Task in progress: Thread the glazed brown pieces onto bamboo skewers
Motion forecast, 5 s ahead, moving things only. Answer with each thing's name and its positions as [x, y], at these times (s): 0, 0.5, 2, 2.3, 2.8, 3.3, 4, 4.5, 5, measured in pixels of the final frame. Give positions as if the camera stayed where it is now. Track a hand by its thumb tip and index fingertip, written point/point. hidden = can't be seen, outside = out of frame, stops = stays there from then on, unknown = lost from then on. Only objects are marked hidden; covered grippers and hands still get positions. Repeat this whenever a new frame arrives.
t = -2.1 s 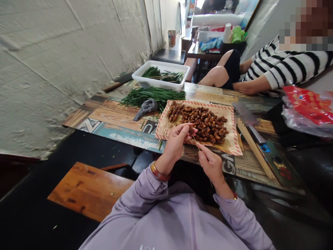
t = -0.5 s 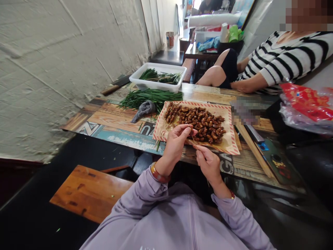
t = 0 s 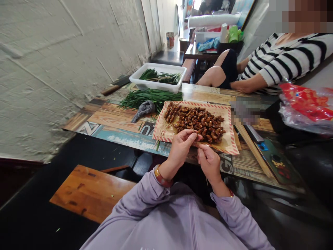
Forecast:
bamboo skewer: [200, 152] hidden [198, 150] [197, 150] [196, 149] [193, 150] stops
glazed brown piece: [197, 139] hidden [194, 140] [193, 140] [193, 140] [190, 143] stops
glazed brown piece: hidden hidden [187, 128] [188, 128] [182, 126] [178, 124] [178, 124] stops
left hand: [198, 134]/[198, 134] [181, 126]/[182, 122] [187, 128]/[187, 122] [188, 129]/[189, 124] [182, 124]/[180, 122] [178, 121]/[176, 121] [179, 122]/[176, 121] stops

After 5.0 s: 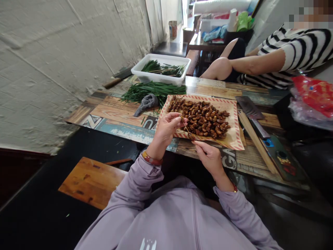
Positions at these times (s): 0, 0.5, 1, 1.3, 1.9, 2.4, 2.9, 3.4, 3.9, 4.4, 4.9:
glazed brown piece: [183, 120] [185, 123] [187, 126] [187, 121] [188, 124] [188, 125] [188, 126] [189, 126] stops
left hand: [183, 118]/[180, 116] [186, 121]/[182, 118] [188, 121]/[185, 120] [184, 117]/[187, 116] [188, 121]/[187, 120] [188, 122]/[187, 121] [188, 122]/[188, 123] [190, 122]/[190, 123] [191, 122]/[192, 123] [192, 122]/[192, 122] [190, 122]/[189, 121]

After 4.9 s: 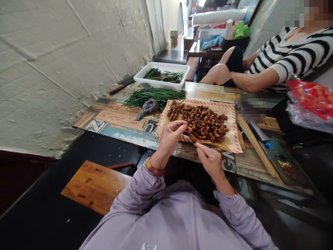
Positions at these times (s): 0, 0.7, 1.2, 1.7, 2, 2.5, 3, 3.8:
left hand: [188, 126]/[187, 124] [189, 127]/[188, 125] [191, 127]/[190, 126] [193, 128]/[194, 129] [193, 129]/[193, 125] [193, 129]/[193, 126] [193, 127]/[192, 125] [187, 123]/[185, 121]

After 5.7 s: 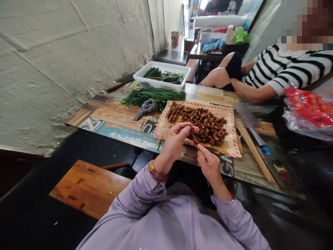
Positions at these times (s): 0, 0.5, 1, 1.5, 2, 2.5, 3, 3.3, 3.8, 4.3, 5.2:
glazed brown piece: [191, 130] [191, 130] [191, 130] [192, 127] [193, 129] [192, 131] [191, 129] [187, 121] [187, 122] [187, 122] [191, 130]
left hand: [192, 127]/[191, 125] [190, 127]/[191, 126] [191, 128]/[191, 127] [187, 126]/[190, 124] [194, 130]/[194, 128] [193, 128]/[196, 129] [189, 125]/[192, 124] [186, 119]/[189, 118] [186, 119]/[187, 121] [187, 119]/[188, 122] [192, 129]/[191, 126]
right hand: [199, 154]/[195, 145] [199, 154]/[194, 145] [198, 152]/[194, 144] [199, 149]/[194, 145] [194, 146]/[191, 145] [195, 147]/[191, 148] stops

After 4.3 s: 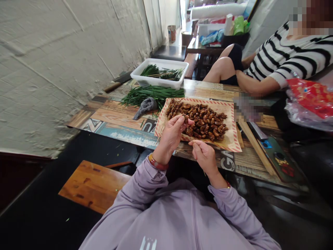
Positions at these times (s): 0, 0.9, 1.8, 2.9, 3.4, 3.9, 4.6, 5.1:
bamboo skewer: [194, 144] [195, 144] [194, 144] [196, 144] [195, 143] [196, 143] [203, 146] [202, 145]
glazed brown piece: [191, 138] [192, 139] [191, 136] [193, 139] [192, 139] [194, 138] [203, 135] [201, 135]
glazed brown piece: [186, 119] [190, 127] [186, 121] [192, 133] [190, 132] [193, 133] hidden hidden
left hand: [186, 116]/[187, 119] [191, 126]/[189, 123] [186, 119]/[188, 118] [196, 136]/[189, 125] [194, 133]/[188, 122] [193, 132]/[187, 119] [179, 126]/[180, 125] [184, 125]/[181, 127]
right hand: [194, 144]/[188, 145] [195, 143]/[190, 144] [194, 144]/[189, 145] [195, 144]/[190, 143] [194, 144]/[190, 143] [196, 142]/[192, 140] [203, 143]/[200, 141] [202, 143]/[199, 141]

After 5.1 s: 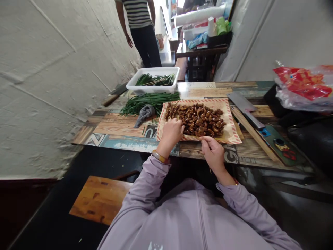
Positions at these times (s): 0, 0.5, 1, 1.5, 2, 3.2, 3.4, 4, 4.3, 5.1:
bamboo skewer: [203, 142] [203, 142] [195, 144] [194, 145] [194, 144] [195, 145] [194, 145] stops
glazed brown piece: [201, 133] [200, 133] [192, 137] [190, 138] [191, 138] [191, 139] [190, 140] stops
glazed brown piece: hidden [183, 121] [182, 125] [180, 125] [180, 124] [176, 122] [174, 121] stops
left hand: [183, 126]/[181, 128] [184, 125]/[183, 119] [183, 127]/[180, 122] [180, 128]/[180, 123] [180, 125]/[178, 121] [175, 119]/[173, 121] [173, 118]/[172, 121] stops
right hand: [203, 141]/[200, 139] [202, 142]/[199, 140] [196, 146]/[192, 144] [195, 147]/[191, 144] [196, 147]/[192, 145] [197, 148]/[192, 146] [196, 148]/[191, 147] stops

